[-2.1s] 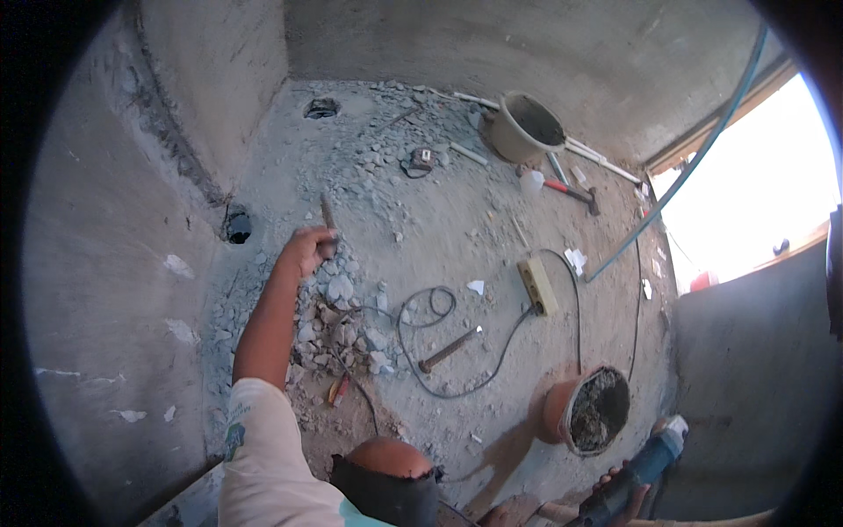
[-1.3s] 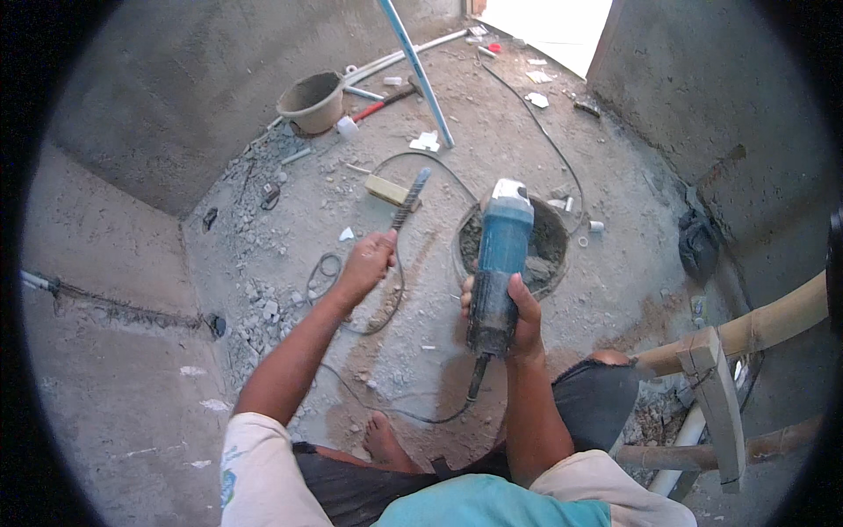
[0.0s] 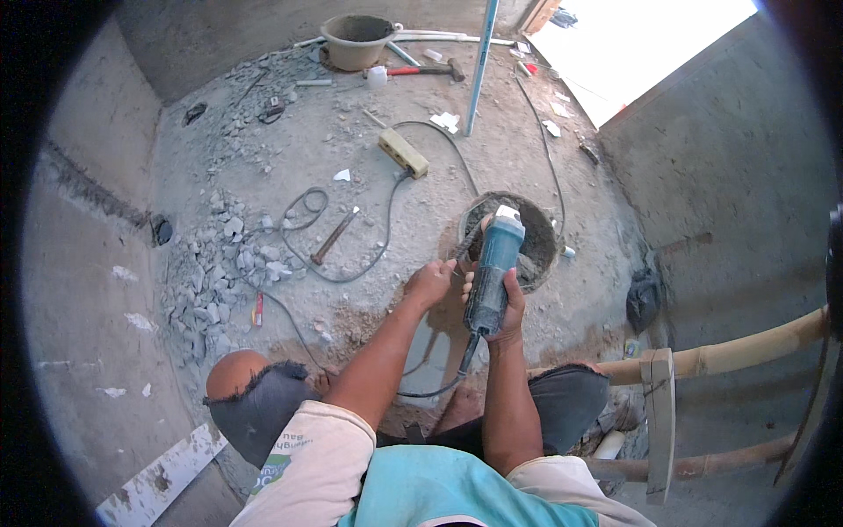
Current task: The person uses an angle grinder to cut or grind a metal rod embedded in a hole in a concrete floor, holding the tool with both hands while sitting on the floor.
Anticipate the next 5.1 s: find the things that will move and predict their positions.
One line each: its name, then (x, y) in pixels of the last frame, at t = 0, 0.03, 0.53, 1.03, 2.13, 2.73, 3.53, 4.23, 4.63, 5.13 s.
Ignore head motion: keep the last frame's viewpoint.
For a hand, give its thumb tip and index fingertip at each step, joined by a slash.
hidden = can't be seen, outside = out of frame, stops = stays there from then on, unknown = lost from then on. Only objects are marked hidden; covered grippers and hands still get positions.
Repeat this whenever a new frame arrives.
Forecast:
blue angle grinder: (495, 270) (495, 270) (491, 269) (493, 271) (494, 268) (513, 273) (502, 285) stops
ribbed steel rebar chisel: (461, 250) (460, 250) (459, 252) (459, 252) (460, 252) (451, 245) (443, 237) stops
left hand: (451, 262)/(443, 272) (451, 262)/(444, 272) (451, 263)/(444, 272) (453, 263)/(444, 273) (451, 262)/(443, 273) (445, 246)/(430, 253) (439, 235)/(420, 244) stops
right hand: (516, 270)/(476, 266) (515, 269)/(476, 267) (512, 267)/(474, 266) (513, 269)/(476, 267) (515, 267)/(477, 266) (535, 274)/(494, 267) (525, 288)/(486, 282) (516, 286)/(478, 283) unknown

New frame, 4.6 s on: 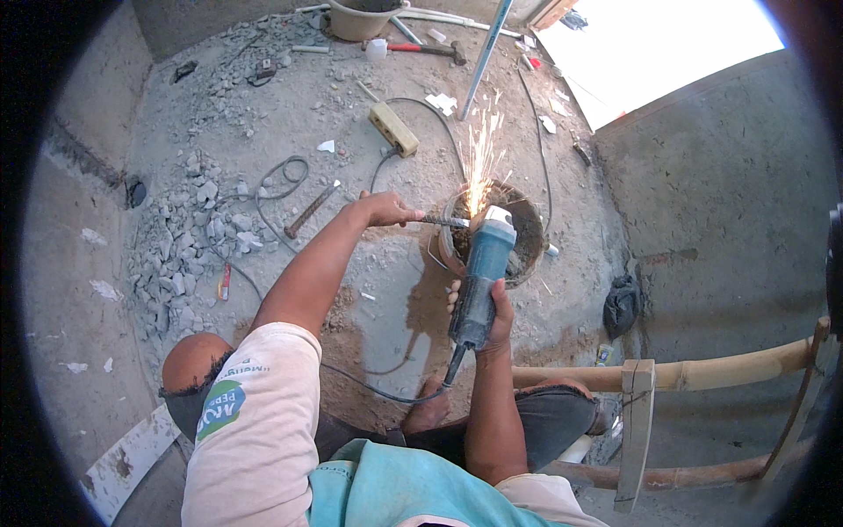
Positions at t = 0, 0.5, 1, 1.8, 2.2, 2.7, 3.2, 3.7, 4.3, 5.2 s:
blue angle grinder: (482, 276) (484, 276) (477, 275) (478, 275) (500, 275) (478, 269) (473, 269) (474, 270) (483, 274) (472, 265)

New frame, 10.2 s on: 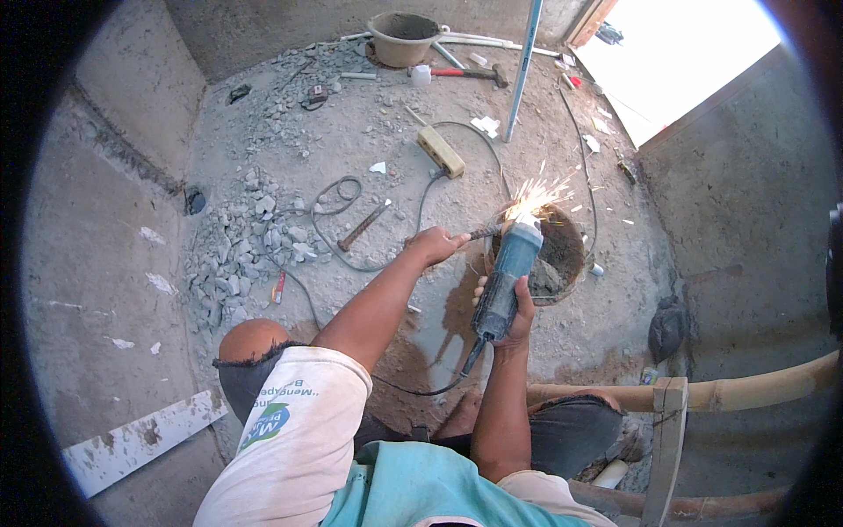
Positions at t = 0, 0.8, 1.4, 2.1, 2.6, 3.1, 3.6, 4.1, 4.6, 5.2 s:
blue angle grinder: (507, 278) (530, 285) (526, 283) (512, 284) (511, 284) (514, 284) stops
left hand: (467, 239)/(449, 244) (466, 240)/(445, 244) (468, 249)/(454, 269) stops
right hand: (528, 278)/(492, 274) (552, 288)/(513, 276) (550, 288)/(510, 274) (534, 284)/(494, 275) (533, 283)/(496, 275) (536, 286)/(497, 276) (546, 288)/(507, 276) (535, 283)/(498, 273) stops

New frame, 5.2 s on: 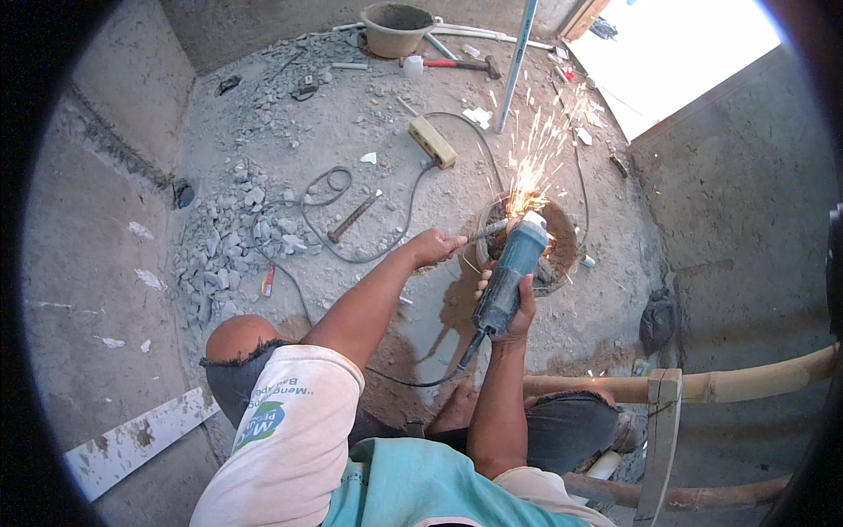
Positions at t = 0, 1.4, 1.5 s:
left hand: (465, 241)/(447, 259) (468, 226)/(446, 236) (469, 226)/(447, 237)

